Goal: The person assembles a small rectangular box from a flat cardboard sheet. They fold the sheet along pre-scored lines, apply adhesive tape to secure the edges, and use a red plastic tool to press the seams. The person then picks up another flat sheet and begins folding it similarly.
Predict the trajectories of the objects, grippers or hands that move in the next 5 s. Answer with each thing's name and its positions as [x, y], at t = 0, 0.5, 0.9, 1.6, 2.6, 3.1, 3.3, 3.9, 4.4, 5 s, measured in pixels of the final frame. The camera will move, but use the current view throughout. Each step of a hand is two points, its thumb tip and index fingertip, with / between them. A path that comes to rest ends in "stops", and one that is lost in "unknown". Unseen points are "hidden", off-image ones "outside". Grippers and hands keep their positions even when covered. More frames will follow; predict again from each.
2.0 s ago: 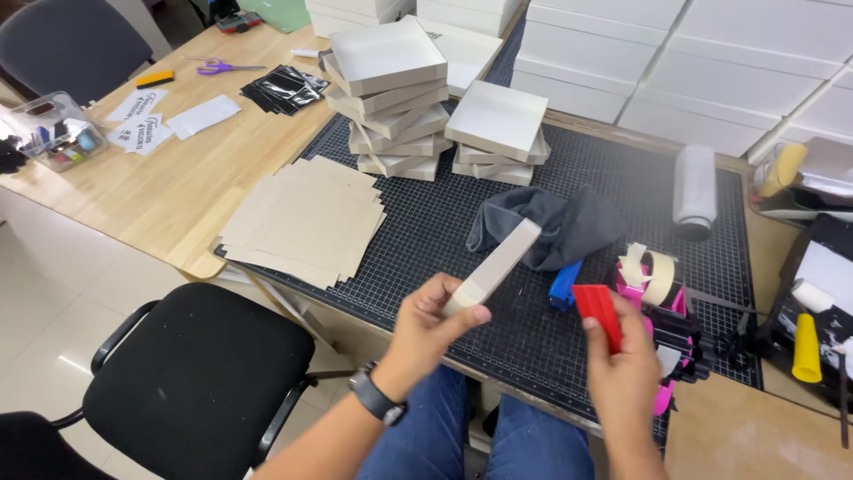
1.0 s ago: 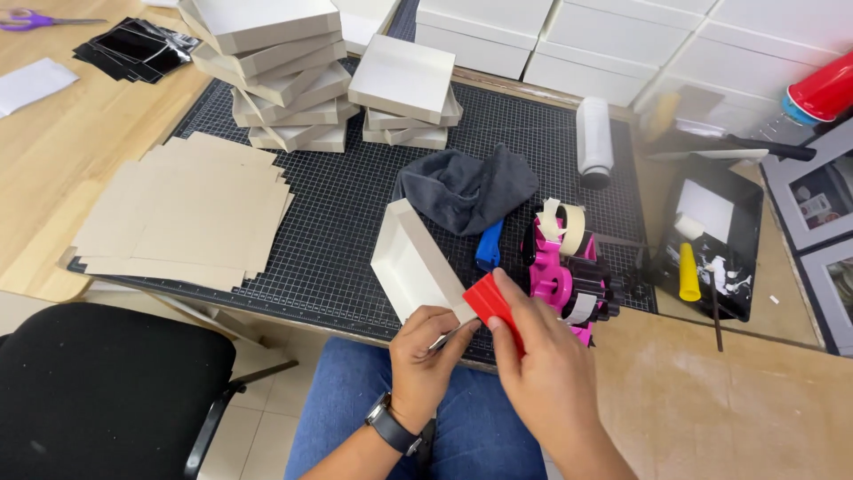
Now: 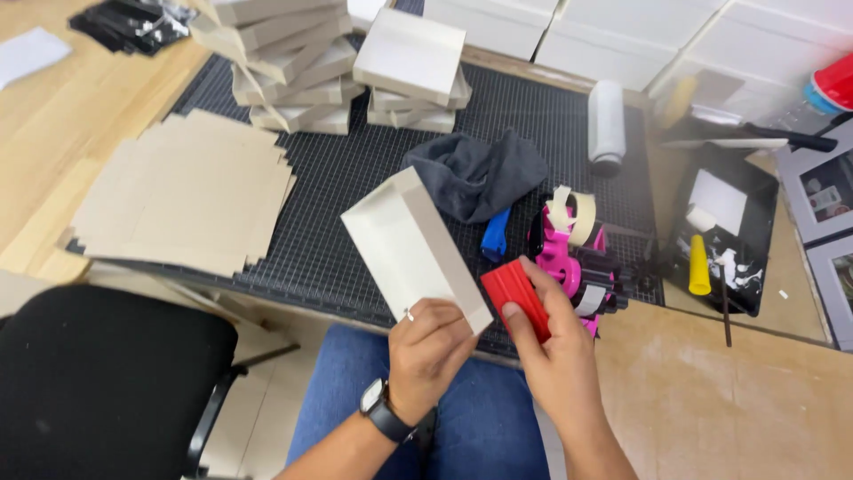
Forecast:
shallow cardboard box tray: [413, 253] [346, 233] [376, 243] [355, 268] [355, 269] [352, 268] [352, 267] [352, 266] [359, 258] [357, 257]
red plastic scraper: [514, 299] [479, 287] [455, 276] [451, 297] [445, 306] [450, 306] [451, 309] [445, 314] [452, 315] [457, 310]
left hand: [476, 328]/[474, 328] [423, 292]/[422, 289] [438, 310]/[433, 290] [413, 304]/[428, 293] [420, 306]/[433, 298] [422, 305]/[429, 297] [420, 303]/[430, 298] stops
right hand: [511, 308]/[524, 262] [478, 298]/[487, 262] [452, 287]/[458, 252] [445, 304]/[453, 288] [440, 308]/[442, 303] [443, 305]/[452, 307] [446, 306]/[452, 309] [440, 303]/[446, 309] [450, 304]/[446, 311] [452, 302]/[453, 304]

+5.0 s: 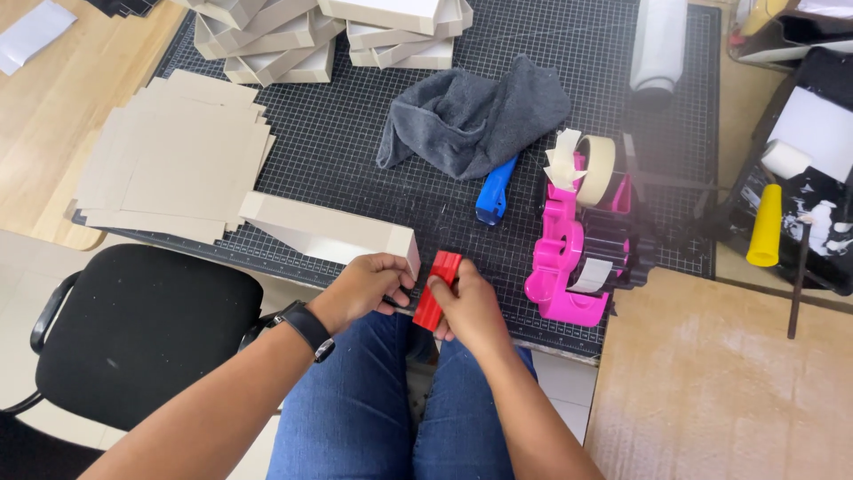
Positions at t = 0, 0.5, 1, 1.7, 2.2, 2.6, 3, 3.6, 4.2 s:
shallow cardboard box tray: [331, 231] [333, 227] [335, 224] [336, 222] [345, 218] [344, 217] [352, 209] [308, 279] [308, 311]
red plastic scraper: [436, 289] [430, 290] [423, 293] [422, 293] [421, 294] [421, 295] [475, 275] [458, 243] [458, 243]
left hand: [395, 280]/[412, 272] [393, 281]/[415, 273] [393, 284]/[416, 274] [392, 281]/[416, 275] [394, 281]/[418, 275] [394, 281]/[419, 273] [432, 272]/[420, 273] [361, 274]/[387, 300] [376, 324]/[402, 318]
right hand: [429, 281]/[436, 281] [429, 276]/[431, 280] [423, 280]/[426, 285] [420, 281]/[422, 282] [417, 282]/[423, 285] [419, 281]/[426, 284] [465, 266]/[485, 262] [398, 320]/[414, 261] [410, 335]/[411, 290]

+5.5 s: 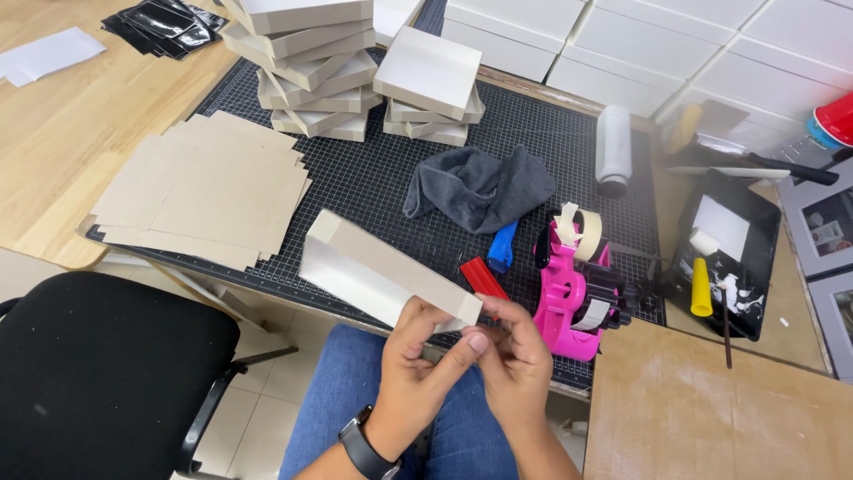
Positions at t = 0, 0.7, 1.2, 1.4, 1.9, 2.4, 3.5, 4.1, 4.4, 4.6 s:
shallow cardboard box tray: [386, 276] [356, 301] [393, 260] [387, 261] [379, 261] stops
red plastic scraper: [484, 281] [484, 281] [484, 281] [484, 281] [495, 277] [469, 319] [462, 325] stops
left hand: [478, 339]/[475, 317] [427, 322]/[443, 297] [431, 308]/[439, 305] [436, 301]/[443, 303] [436, 303]/[443, 303] [432, 307]/[443, 308] [432, 310]/[446, 307] stops
right hand: [474, 333]/[484, 304] [445, 317]/[445, 286] [447, 317]/[450, 299] [449, 319]/[454, 298] [482, 297]/[500, 276] [467, 314]/[474, 312] [462, 317]/[456, 319] [461, 320]/[456, 322] [461, 314]/[454, 315] [463, 316]/[457, 314]

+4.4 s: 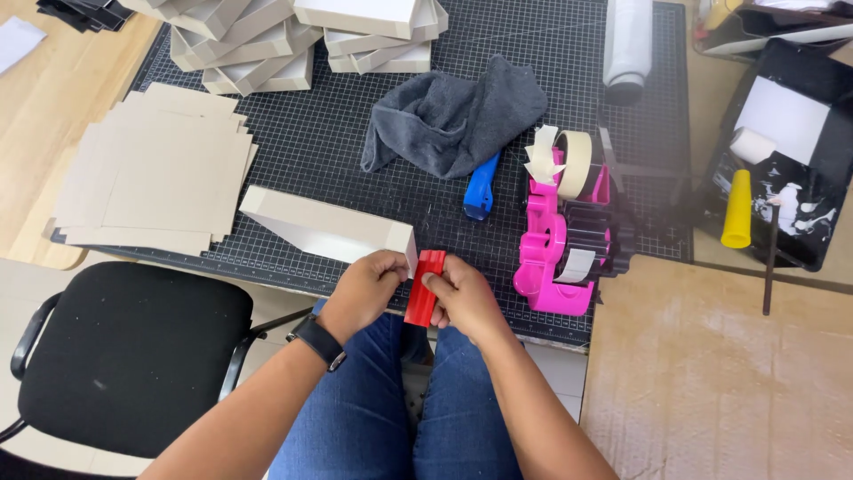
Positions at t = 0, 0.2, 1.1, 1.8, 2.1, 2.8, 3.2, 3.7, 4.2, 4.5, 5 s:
shallow cardboard box tray: [328, 227] [327, 225] [347, 223] [297, 226] [363, 123] outside stops
red plastic scraper: [425, 287] [425, 284] [451, 271] [440, 278] stops
flat scored cardboard sheet: [163, 171] [163, 171] [163, 171] [163, 171] [163, 171] [163, 171] [163, 171] [160, 188] [157, 204] [158, 201] [230, 184]
left hand: [392, 276]/[413, 270] [390, 276]/[411, 271] [392, 281]/[413, 268] [343, 302]/[364, 274] [213, 284]/[216, 253] [128, 242]/[113, 222] [135, 206]/[92, 187] [117, 214]/[86, 199] [160, 248]/[127, 220] [177, 280]/[111, 215] [164, 265]/[184, 224]
right hand: [426, 277]/[422, 276] [429, 278]/[426, 276] [451, 264]/[459, 263] [375, 240]/[365, 192] [453, 95]/[457, 92] outside [209, 205]/[243, 185] [196, 208]/[244, 189] [185, 217]/[232, 186] [173, 210]/[203, 192] [302, 194]/[298, 177]

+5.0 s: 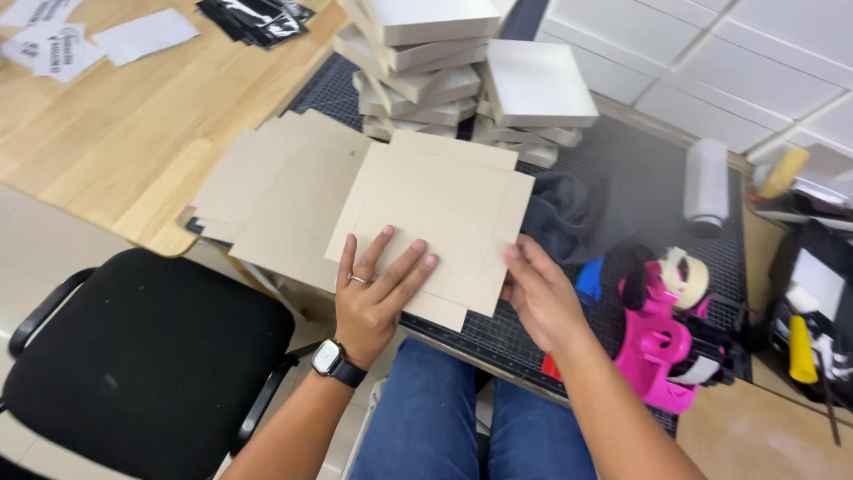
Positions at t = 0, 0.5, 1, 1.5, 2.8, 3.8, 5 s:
red plastic scraper: [552, 365] [598, 337] [616, 351] stops
flat scored cardboard sheet: [431, 224] [552, 233] [573, 249] [587, 268] [580, 319] [541, 285] [554, 309]
left hand: [415, 289]/[437, 257] [518, 298]/[550, 288] [563, 336]/[602, 312] [579, 357]/[613, 329] [559, 377]/[591, 375] [495, 272]/[492, 251] [563, 304]/[595, 280]
right hand: [510, 251]/[496, 234] [588, 348]/[581, 337] [630, 324]/[661, 292] [659, 338]/[734, 309] [693, 358]/[742, 316] [595, 308]/[608, 293] [817, 403]/outside

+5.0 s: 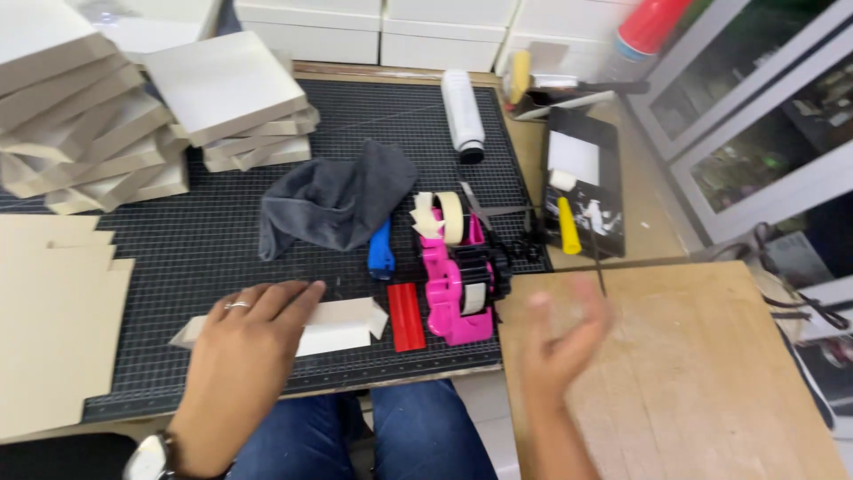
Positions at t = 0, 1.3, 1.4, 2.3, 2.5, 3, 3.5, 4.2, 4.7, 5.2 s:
flat scored cardboard sheet: [309, 327] [317, 315] [320, 319] [334, 326] stops
thin dark glue brush: [596, 257] [645, 246] [638, 248] [508, 325] [501, 326] [499, 326] [513, 330] [520, 334] [521, 337] [512, 327]
left hand: [294, 327]/[317, 286] [321, 305]/[327, 276] [325, 305]/[329, 278] [338, 312]/[333, 304] [340, 314]/[334, 304] stops
right hand: [543, 300]/[582, 286] [640, 236]/[632, 235] [628, 236]/[625, 237] [506, 319]/[488, 314] [497, 321]/[480, 318] [492, 320]/[476, 317] [510, 325]/[490, 321] [514, 329]/[496, 327] [517, 332]/[499, 330] [509, 322]/[491, 323]

